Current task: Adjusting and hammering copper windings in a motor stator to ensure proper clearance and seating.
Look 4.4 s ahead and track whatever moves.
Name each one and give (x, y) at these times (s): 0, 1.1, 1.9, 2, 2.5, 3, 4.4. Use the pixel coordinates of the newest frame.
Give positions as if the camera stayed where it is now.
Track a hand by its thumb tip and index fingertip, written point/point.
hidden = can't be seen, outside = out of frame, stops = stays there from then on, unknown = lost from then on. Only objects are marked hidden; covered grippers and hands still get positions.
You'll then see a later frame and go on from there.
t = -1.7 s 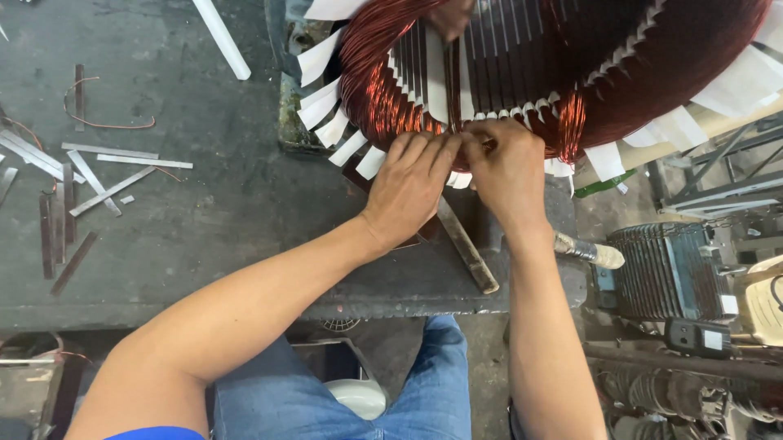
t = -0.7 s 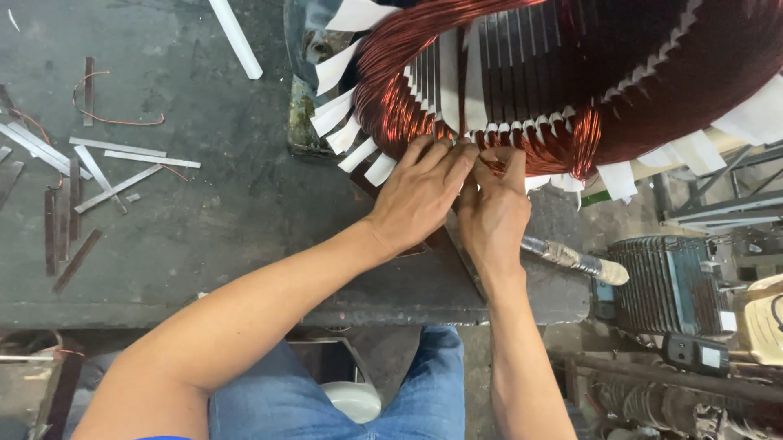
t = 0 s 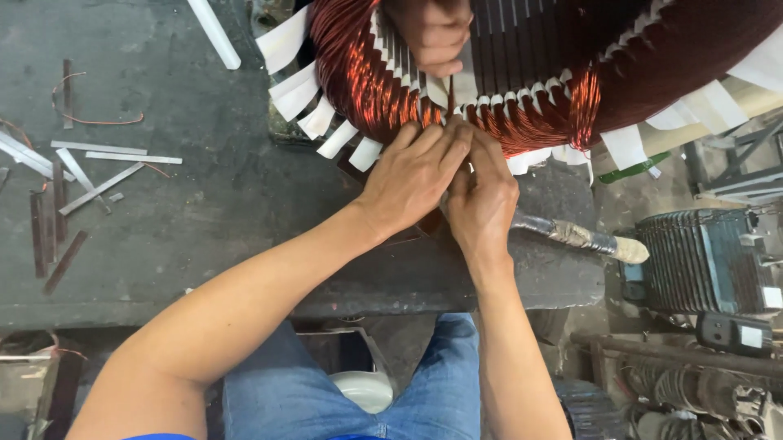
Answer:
right hand: (463, 162)/(455, 129) (464, 173)/(456, 130) (467, 175)/(454, 119) (466, 176)/(453, 119) (465, 173)/(453, 123) (467, 168)/(456, 157) (464, 181)/(461, 155)

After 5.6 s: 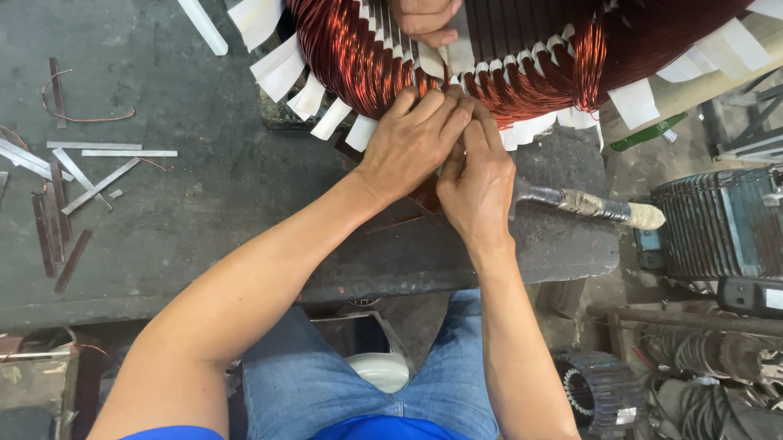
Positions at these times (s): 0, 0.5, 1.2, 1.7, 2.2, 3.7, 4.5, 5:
long cream paper guide strip: (429, 59) (429, 59) (429, 59) (429, 59) (429, 59) (429, 59) (429, 59) (418, 4)
long white paper guide strip: (461, 51) (461, 51) (461, 51) (461, 51) (461, 51) (461, 51) outside outside
left hand: (460, 119)/(464, 104) (452, 109)/(463, 101) (450, 110)/(462, 95) (451, 109)/(461, 97) (451, 110)/(464, 96) (454, 119)/(467, 104) (449, 111)/(449, 122) (454, 119)/(449, 123)
right hand: (459, 144)/(451, 130) (468, 154)/(455, 107) (467, 161)/(453, 105) (465, 161)/(452, 103) (466, 157)/(453, 107) (479, 157)/(462, 126) (476, 1)/outside (427, 68)/(440, 49)

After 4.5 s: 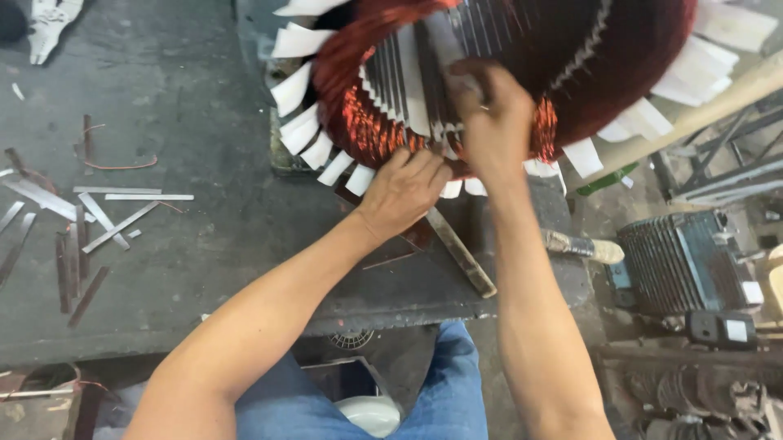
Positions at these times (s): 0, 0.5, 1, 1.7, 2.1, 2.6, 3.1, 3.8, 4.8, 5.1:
long cream paper guide strip: (412, 79) (412, 80) (505, 354) (197, 154) stops
long white paper guide strip: (448, 55) (428, 75) (564, 209) (233, 154) stops
left hand: (438, 165)/(439, 173) (442, 171)/(438, 175) (455, 175)/(457, 171) (451, 185)/(448, 172) (444, 171)/(446, 165) (443, 169)/(444, 174) (436, 171)/(446, 174) (436, 174)/(444, 174) (448, 162)/(446, 180) (445, 169)/(448, 175)
right hand: (460, 83)/(452, 71) (419, 130)/(429, 115) (472, 245)/(480, 235) (393, 207)/(390, 182) (468, 181)/(450, 157) (471, 176)/(454, 159) (473, 179)/(456, 158) (474, 180)/(455, 158) (477, 190)/(458, 162) (478, 191)/(459, 162)

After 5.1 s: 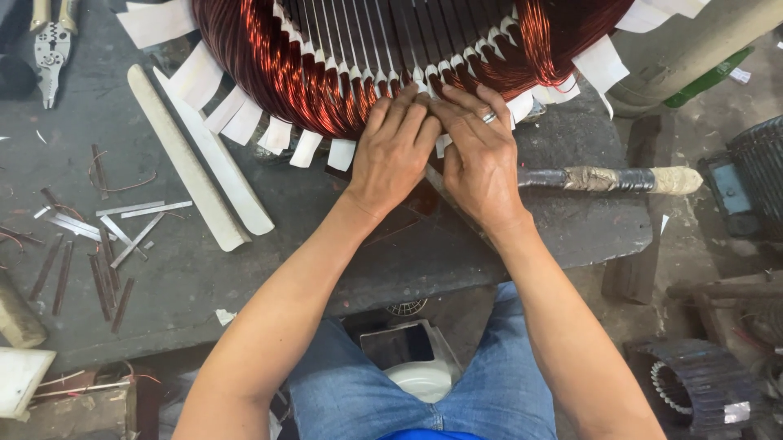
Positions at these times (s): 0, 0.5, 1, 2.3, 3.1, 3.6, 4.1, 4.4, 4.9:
left hand: (425, 117)/(431, 123) (431, 116)/(434, 121) (423, 113)/(431, 118) (426, 120)/(435, 122) (436, 121)/(436, 126) (436, 120)/(434, 128) (434, 124)/(434, 131) (429, 138)/(431, 128) (457, 141)/(450, 98)
right hand: (466, 134)/(432, 105) (466, 145)/(435, 107) (459, 142)/(433, 107) (456, 142)/(433, 107) (456, 140)/(434, 106) (455, 147)/(435, 111) (453, 147)/(435, 112) (487, 164)/(461, 133) (514, 153)/(524, 157)

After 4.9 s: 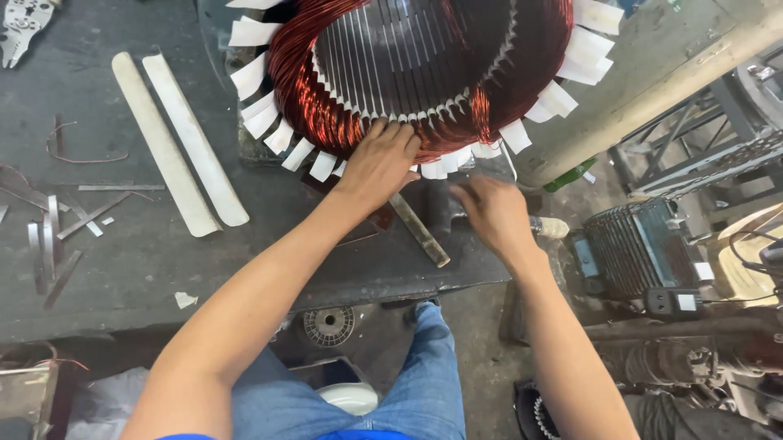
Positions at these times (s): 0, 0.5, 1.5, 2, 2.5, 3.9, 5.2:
black mallet with taped handle: (495, 218) (495, 218) (529, 218) (466, 189) (465, 194) (505, 213) (510, 243)
flat tamping stick: (417, 230) (417, 230) (417, 230) (417, 230) (417, 230) (417, 230) (427, 205)
left hand: (413, 177)/(413, 144) (412, 165)/(413, 153) (362, 158)/(360, 141) (353, 160)/(356, 146) (350, 158)/(351, 151) (346, 162)/(348, 157) (406, 172)/(403, 145)
right hand: (458, 190)/(463, 194) (416, 161)/(434, 179) (536, 245)/(539, 258) (476, 207)/(455, 239) (478, 225)/(465, 257) (511, 239)/(517, 262) (426, 210)/(416, 192)

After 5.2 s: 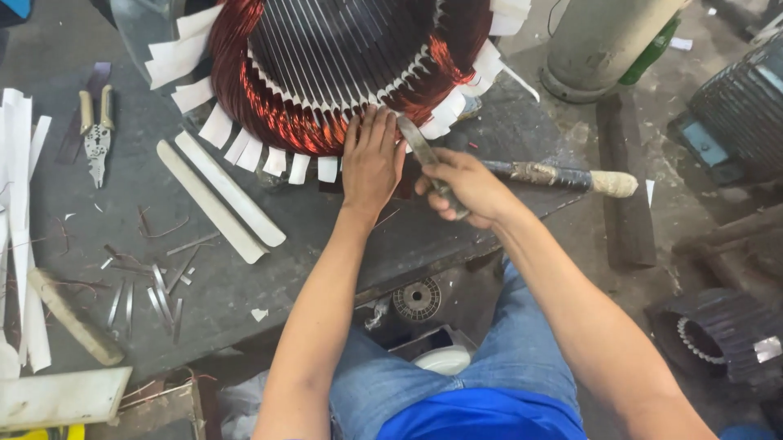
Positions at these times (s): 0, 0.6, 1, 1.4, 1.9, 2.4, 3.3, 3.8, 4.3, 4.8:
black mallet with taped handle: (535, 174) (535, 174) (535, 174) (535, 174) (535, 174) (535, 174) (535, 174) (535, 174) (535, 174) (511, 178)
flat tamping stick: (431, 164) (413, 150) (406, 155) (421, 153) (423, 160) (436, 140) (433, 127) (458, 126) (435, 133) (448, 154)
left hand: (407, 139)/(393, 114) (401, 141)/(386, 118) (401, 144)/(387, 119) (407, 145)/(390, 121) (404, 140)/(394, 115) (405, 137)/(394, 113) (404, 140)/(405, 116) (404, 141)/(410, 116) (399, 135)/(402, 116) (460, 145)/(477, 157)
right hand: (425, 169)/(417, 155) (405, 141)/(404, 140) (400, 146)/(394, 142) (409, 151)/(416, 136) (415, 160)/(412, 158) (422, 141)/(429, 123) (425, 136)/(431, 145) (448, 137)/(460, 132) (432, 121)/(428, 147) (525, 193)/(525, 167)

